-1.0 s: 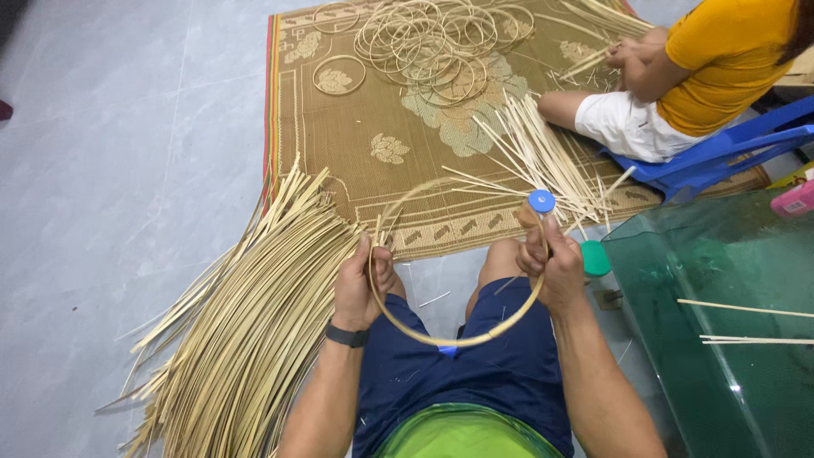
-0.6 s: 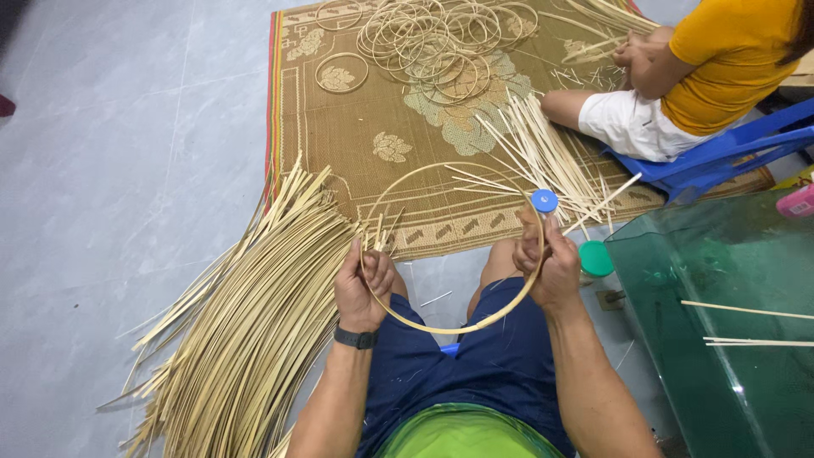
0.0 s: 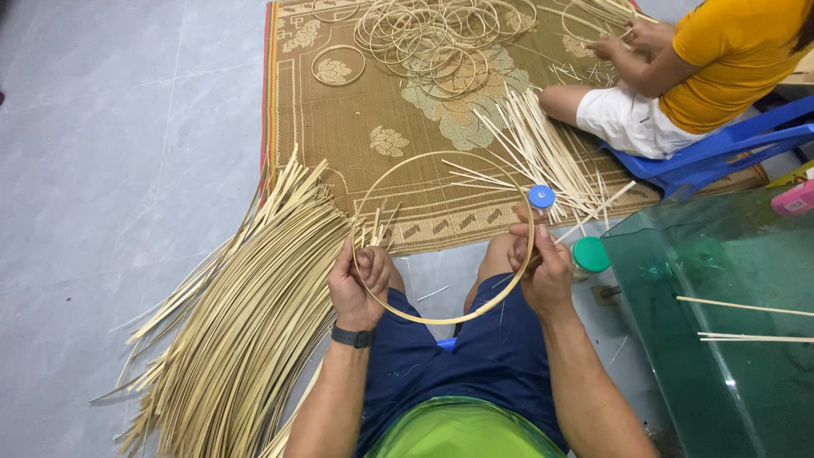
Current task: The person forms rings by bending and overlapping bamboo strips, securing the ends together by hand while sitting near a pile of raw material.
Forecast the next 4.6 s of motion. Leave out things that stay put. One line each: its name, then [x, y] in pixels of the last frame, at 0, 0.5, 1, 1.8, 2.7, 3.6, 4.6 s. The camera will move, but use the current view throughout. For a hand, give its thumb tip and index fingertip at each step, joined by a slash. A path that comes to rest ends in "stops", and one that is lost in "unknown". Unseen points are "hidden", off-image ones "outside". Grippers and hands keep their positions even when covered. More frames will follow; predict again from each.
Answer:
bamboo ring: [443, 237] [437, 245] [448, 226] [428, 257] hidden hidden hidden
long flat bamboo strip: hidden hidden hidden hidden hidden [340, 256] [498, 294]
thin pale binding strip: hidden hidden hidden hidden [497, 256] [529, 277] [762, 279]
left hand: [342, 238]/[360, 266] [342, 244]/[358, 268] [351, 233]/[369, 252] [338, 236]/[350, 259] [315, 312]/[295, 302] [304, 301]/[311, 291] [237, 312]/[234, 313]
right hand: [545, 225]/[515, 230] [534, 231]/[506, 237] [546, 201]/[521, 211] [488, 193]/[497, 222] [500, 250]/[510, 250] [519, 270]/[523, 263] [721, 243]/[747, 244]

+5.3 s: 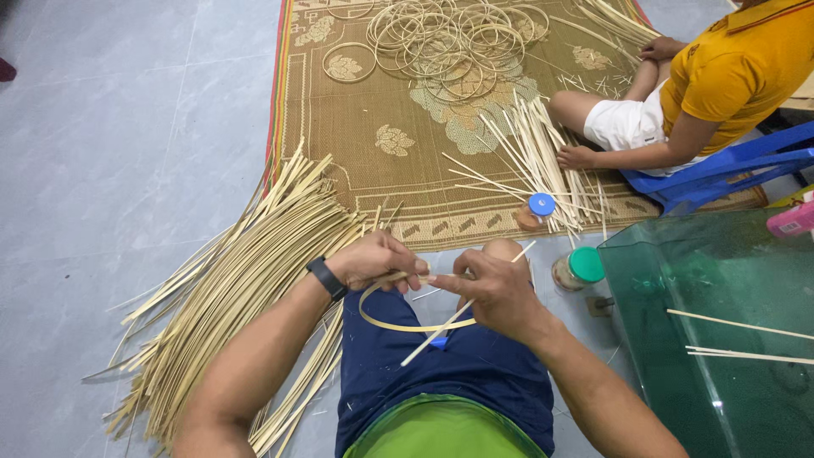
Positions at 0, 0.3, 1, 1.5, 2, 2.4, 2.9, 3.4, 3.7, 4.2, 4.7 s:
long flat bamboo strip: [417, 309] [417, 312] [457, 257] [472, 183] [477, 192] [470, 188] [505, 241] [447, 219] [513, 256] [436, 232] [539, 306]
thin pale binding strip: [467, 305] [460, 313] [511, 263] [489, 238] [470, 245] [472, 249] [462, 246] [406, 207] [470, 278] [439, 267] [479, 314]
left hand: [421, 262]/[418, 272] [434, 278]/[429, 289] [424, 273]/[422, 285] [434, 238]/[444, 236] [434, 239]/[443, 243] [434, 240]/[444, 240] [460, 268]/[467, 272] [450, 264]/[457, 257] [451, 272]/[458, 280] [431, 267]/[436, 264] [472, 320]/[476, 326]
right hand: [458, 292]/[430, 280] [457, 295]/[434, 283] [483, 269]/[497, 254] [502, 257]/[502, 253] [489, 258]/[496, 257] [488, 260]/[494, 260] [461, 229]/[462, 230] [451, 250]/[457, 242] [476, 268]/[474, 269] [444, 268]/[443, 266] [464, 264]/[459, 269]

